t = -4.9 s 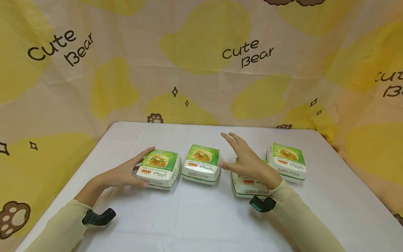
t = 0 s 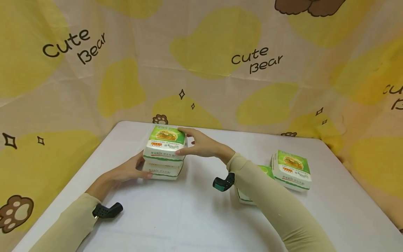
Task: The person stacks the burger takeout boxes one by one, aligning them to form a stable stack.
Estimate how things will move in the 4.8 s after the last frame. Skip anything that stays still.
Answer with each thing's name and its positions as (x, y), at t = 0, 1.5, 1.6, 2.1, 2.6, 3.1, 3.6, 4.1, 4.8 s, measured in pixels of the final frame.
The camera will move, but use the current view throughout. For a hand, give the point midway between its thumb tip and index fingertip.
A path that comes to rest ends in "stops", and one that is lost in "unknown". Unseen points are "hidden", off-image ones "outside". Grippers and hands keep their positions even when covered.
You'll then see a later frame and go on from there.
left hand: (152, 163) (152, 163) (152, 163) (152, 163) (149, 161) (140, 153) (135, 144) (133, 135) (135, 132)
right hand: (174, 140) (171, 142) (171, 141) (172, 141) (182, 138) (194, 141) (208, 145) (219, 148) (242, 152)

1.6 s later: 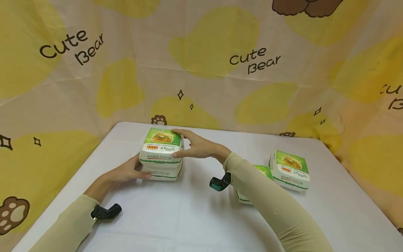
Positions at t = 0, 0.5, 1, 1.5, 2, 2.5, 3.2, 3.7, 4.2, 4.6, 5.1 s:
left hand: (151, 164) (151, 164) (148, 162) (138, 154) (134, 145) (131, 136) (133, 133) (136, 134) (140, 135) (143, 138) (146, 141)
right hand: (169, 142) (171, 141) (180, 138) (192, 141) (207, 145) (218, 148) (241, 152) (248, 161) unknown

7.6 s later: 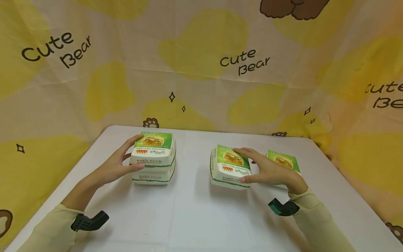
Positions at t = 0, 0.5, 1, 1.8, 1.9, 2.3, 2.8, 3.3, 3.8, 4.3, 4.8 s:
green and white burger box: (230, 167) (223, 154) (207, 144) (178, 134) (176, 134) (171, 133) (164, 132) (155, 132) (153, 134) stops
right hand: (234, 164) (227, 153) (211, 141) (183, 129) (181, 129) (175, 128) (168, 126) (159, 127) (156, 127) stops

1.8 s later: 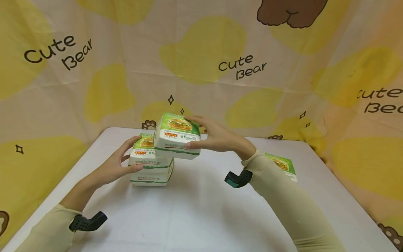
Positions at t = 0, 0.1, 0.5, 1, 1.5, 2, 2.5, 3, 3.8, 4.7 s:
green and white burger box: (178, 136) (176, 136) (170, 135) (164, 134) (155, 134) stops
left hand: (140, 151) (140, 152) (140, 151) (140, 151) (140, 151) (140, 151) (141, 156) (141, 156) (140, 153) (130, 146)
right hand: (182, 131) (180, 131) (175, 130) (168, 128) (159, 129) (156, 129) (154, 128) (155, 130) (157, 127) (171, 125)

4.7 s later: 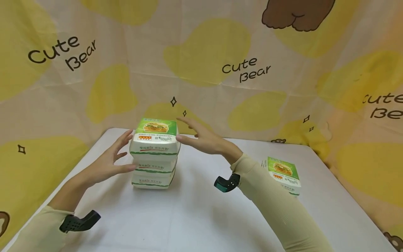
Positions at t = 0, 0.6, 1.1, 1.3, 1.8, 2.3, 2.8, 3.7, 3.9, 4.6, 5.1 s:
green and white burger box: (283, 176) (283, 176) (283, 176) (283, 176) (283, 176) (283, 176) (283, 176) (283, 176) (279, 176) (266, 175) (262, 174)
left hand: (132, 148) (127, 147) (125, 143) (123, 140) (119, 135) (122, 131) (127, 128) unknown
right hand: (174, 127) (191, 140) (199, 146) (205, 148) (223, 150) (239, 151) (253, 150) (277, 167) (278, 172) (267, 171) (264, 171)

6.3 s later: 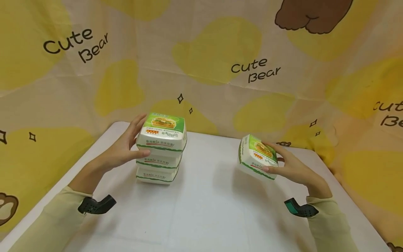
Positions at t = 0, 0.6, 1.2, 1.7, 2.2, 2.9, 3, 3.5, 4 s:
green and white burger box: (258, 157) (234, 132) (197, 113) (174, 110) (167, 111) (161, 113) stops
right hand: (261, 155) (238, 128) (199, 106) (176, 104) (168, 103) (163, 105) stops

